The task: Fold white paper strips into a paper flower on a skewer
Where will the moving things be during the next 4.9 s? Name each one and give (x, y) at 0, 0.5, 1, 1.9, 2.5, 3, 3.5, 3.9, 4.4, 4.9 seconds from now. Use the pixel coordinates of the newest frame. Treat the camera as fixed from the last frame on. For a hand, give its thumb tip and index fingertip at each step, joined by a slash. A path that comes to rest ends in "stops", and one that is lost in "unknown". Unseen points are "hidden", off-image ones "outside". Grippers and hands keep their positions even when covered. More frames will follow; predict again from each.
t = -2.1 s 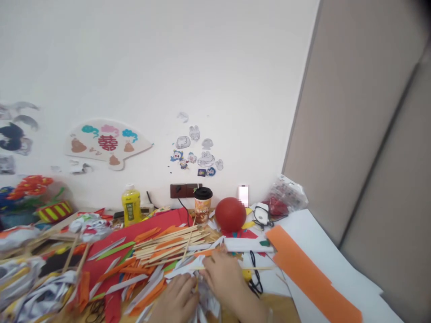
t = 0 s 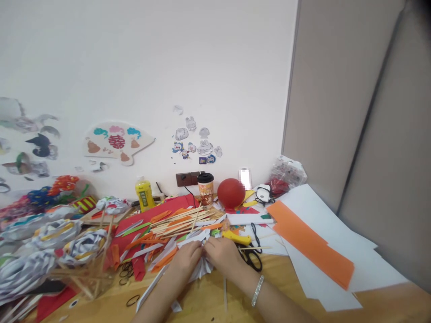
wooden skewer: (241, 249) (241, 247) (271, 232) (295, 256) stops
left hand: (198, 252)/(204, 256) (198, 254)/(205, 255) (197, 250)/(199, 254) (194, 253)/(198, 243) (195, 249)/(200, 243) (196, 257)/(203, 245) (199, 256)/(206, 246) (199, 259)/(206, 249) stops
right hand: (206, 250)/(207, 251) (207, 251)/(208, 253) (236, 224)/(235, 226) (205, 239)/(205, 238) (206, 239)/(206, 239) (203, 243)/(208, 241) stops

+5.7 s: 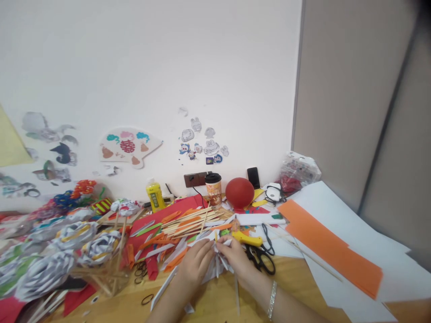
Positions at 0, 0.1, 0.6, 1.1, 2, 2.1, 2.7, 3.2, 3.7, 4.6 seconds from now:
left hand: (210, 259)/(217, 249) (210, 260)/(217, 249) (212, 252)/(214, 245) (211, 249)/(214, 246) (214, 248)/(213, 235) (207, 241)/(211, 235) (214, 248)/(215, 246) (210, 247)/(212, 246) (210, 247)/(211, 246) (215, 252)/(210, 251)
right hand: (217, 245)/(220, 243) (216, 245)/(220, 244) (217, 242)/(220, 243) (217, 238)/(219, 241) (218, 235)/(218, 242) (215, 242)/(213, 247) (216, 246)/(216, 242) (217, 247)/(215, 243) (217, 247)/(214, 245) (216, 251)/(219, 248)

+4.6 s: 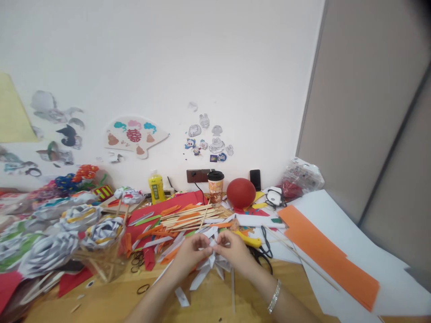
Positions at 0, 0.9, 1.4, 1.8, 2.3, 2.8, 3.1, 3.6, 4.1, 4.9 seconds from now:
left hand: (215, 249)/(209, 247) (211, 259)/(210, 257) (207, 258)/(208, 259) (207, 255)/(207, 257) (209, 255)/(207, 258) (212, 244)/(207, 251) (209, 243)/(203, 250) (208, 241)/(204, 249) (204, 238)/(202, 243) (210, 243)/(207, 244)
right hand: (215, 248)/(218, 245) (216, 257)/(215, 252) (215, 258)/(214, 254) (216, 258)/(214, 253) (215, 257)/(218, 254) (213, 255)/(209, 253) (212, 255)/(210, 259) (212, 256)/(205, 257) (214, 254)/(206, 252) (219, 242)/(215, 233)

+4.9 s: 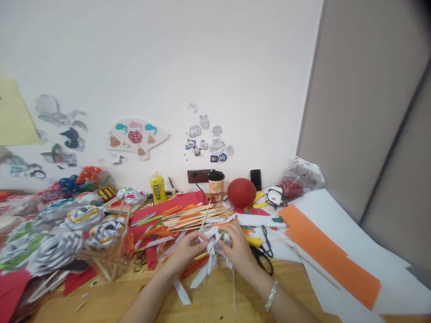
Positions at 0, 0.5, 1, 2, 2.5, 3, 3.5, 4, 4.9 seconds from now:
white paper strip flower: (211, 246) (213, 253) (215, 250) (211, 253) (212, 257) (212, 260) (209, 257) (208, 257) (210, 247)
left hand: (211, 243)/(208, 244) (215, 247)/(216, 243) (216, 246)/(217, 244) (214, 251)/(210, 251) (213, 258)/(208, 256) (213, 264)/(209, 261) (209, 245)/(211, 247) (211, 248)/(204, 254) (206, 240)/(206, 245)
right hand: (220, 242)/(216, 233) (218, 248)/(217, 241) (220, 245)/(220, 241) (215, 251)/(219, 247) (216, 260)/(218, 255) (215, 263)/(216, 258) (216, 254)/(215, 257) (213, 258)/(207, 263) (220, 244)/(212, 231)

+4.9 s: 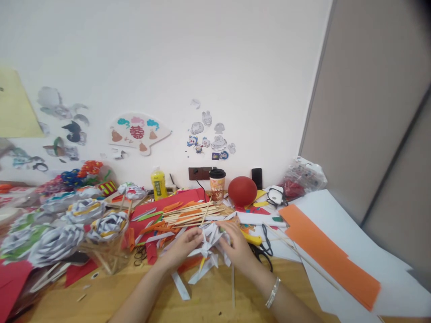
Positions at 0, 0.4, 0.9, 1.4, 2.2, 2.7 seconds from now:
left hand: (206, 237)/(206, 241) (213, 243)/(214, 239) (211, 240)/(213, 237) (212, 246)/(210, 248) (214, 246)/(211, 245) (213, 243)/(212, 242)
right hand: (219, 241)/(212, 228) (215, 244)/(214, 237) (219, 241)/(217, 237) (217, 246)/(220, 246) (217, 246)/(218, 244) (219, 243)/(219, 242)

